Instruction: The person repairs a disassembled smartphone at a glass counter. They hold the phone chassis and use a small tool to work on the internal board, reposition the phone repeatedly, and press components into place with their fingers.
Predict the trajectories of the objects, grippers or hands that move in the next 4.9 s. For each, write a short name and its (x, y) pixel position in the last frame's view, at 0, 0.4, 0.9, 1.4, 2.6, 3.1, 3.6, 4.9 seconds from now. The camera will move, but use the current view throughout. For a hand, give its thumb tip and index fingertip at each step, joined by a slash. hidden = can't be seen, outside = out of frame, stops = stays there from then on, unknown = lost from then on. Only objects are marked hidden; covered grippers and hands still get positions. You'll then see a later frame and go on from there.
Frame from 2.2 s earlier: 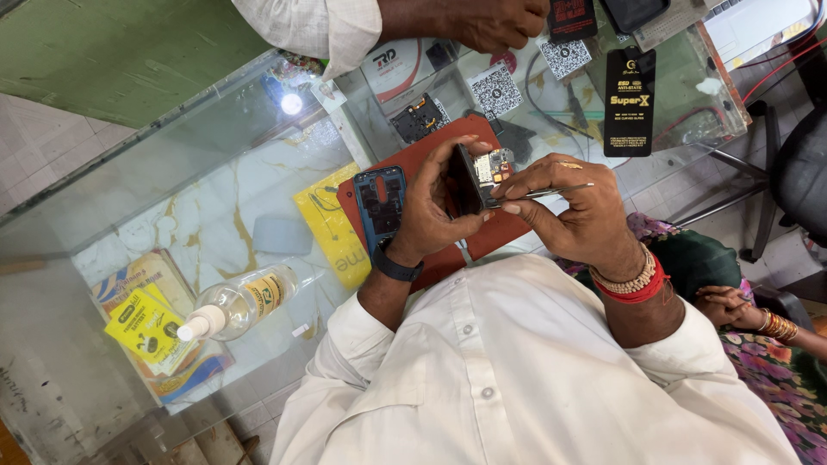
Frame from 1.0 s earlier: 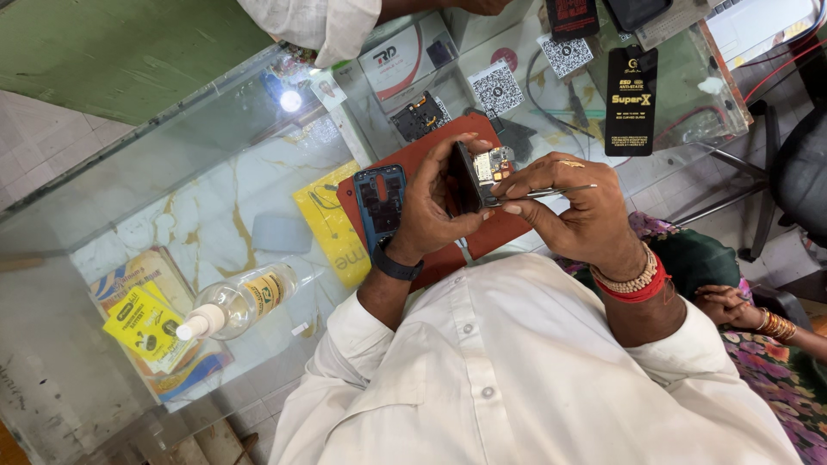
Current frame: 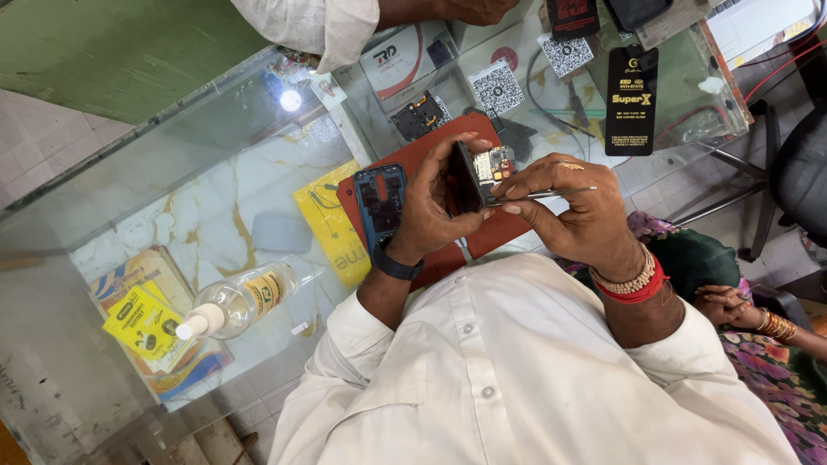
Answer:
metal tweezers: (550, 192) (552, 191) (558, 188) (565, 180) (568, 180) (568, 183) (567, 185) (556, 188)
right hand: (506, 206)/(513, 193) (506, 205)/(514, 193) (514, 196)/(522, 187) (518, 190)/(528, 182) (518, 193)/(530, 183) (519, 195)/(533, 185) (519, 196)/(531, 187) (513, 197)/(521, 189)

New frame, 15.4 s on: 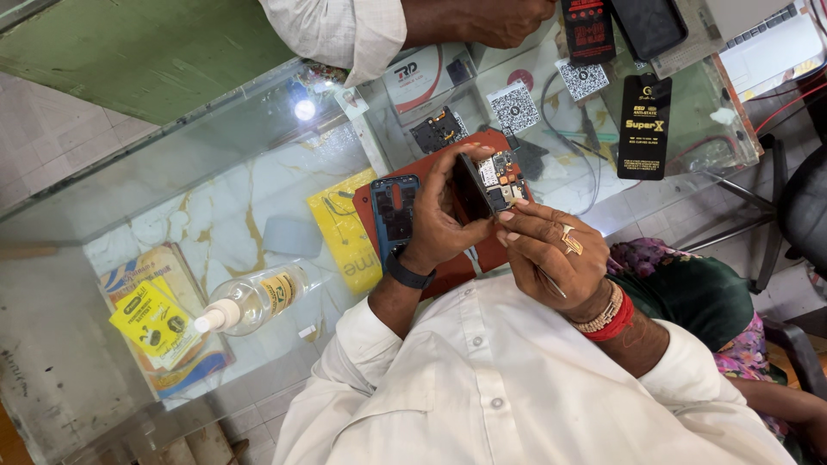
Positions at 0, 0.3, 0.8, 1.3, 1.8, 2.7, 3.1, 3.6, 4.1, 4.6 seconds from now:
disassembled smartphone chassis: (485, 185) (485, 185) (485, 185) (482, 184) (481, 183) (491, 177) (489, 181) (472, 201) (479, 209) (495, 214)
metal tweezers: (540, 270) (542, 271) (543, 270) (543, 268) (548, 263) (562, 251) (561, 259) (656, 221) (560, 157) (545, 153)
left hand: (499, 215)/(472, 146) (499, 216)/(471, 145) (501, 214)/(473, 144) (500, 215)/(475, 144) (503, 210)/(478, 142) (519, 200)/(487, 133) (512, 203)/(484, 135) (459, 199)/(489, 132) (442, 175)/(516, 160) (470, 179)/(495, 181)
right hand: (502, 226)/(515, 236) (502, 227)/(515, 237) (504, 224)/(516, 236) (507, 222)/(516, 234) (508, 220)/(519, 233) (524, 211)/(535, 224) (523, 217)/(533, 229) (609, 199)/(606, 187) (521, 164)/(526, 144) (505, 177)/(508, 149)

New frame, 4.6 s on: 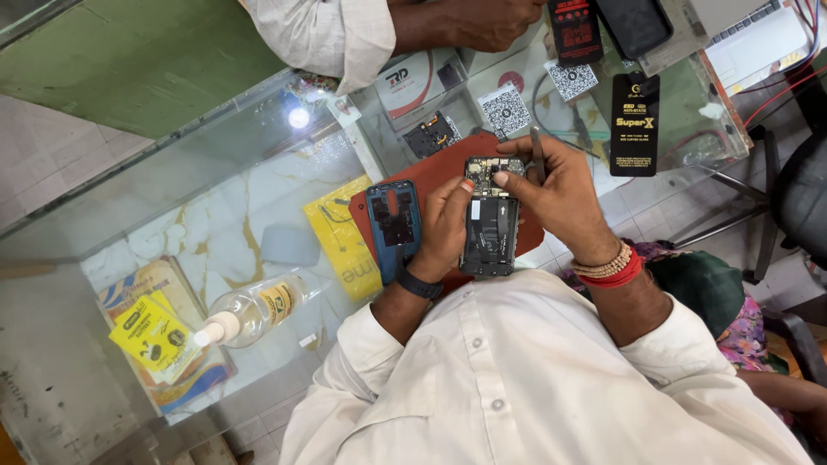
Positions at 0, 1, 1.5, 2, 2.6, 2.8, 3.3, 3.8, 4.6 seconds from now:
disassembled smartphone chassis: (491, 216) (496, 222) (503, 232) (502, 232) (503, 238) (503, 235) (503, 236) (502, 236) (491, 204)
metal tweezers: (538, 154) (551, 167) (566, 196) (546, 202) (522, 207) (523, 214) (560, 181) (549, 180) hidden
left hand: (465, 182)/(490, 183) (479, 186)/(490, 182) (490, 195)/(500, 168) (476, 187)/(498, 170) (480, 188)/(503, 178) (479, 188)/(502, 177) (476, 187)/(499, 178) (486, 198)/(500, 177) (463, 183)/(466, 159)
right hand: (499, 179)/(501, 152) (513, 184)/(520, 173) (534, 188)/(530, 174) (537, 191)/(530, 178) (530, 190)/(536, 178) (533, 192)/(541, 182) (528, 187)/(537, 182) (520, 183)/(531, 177) (503, 219)/(520, 178)

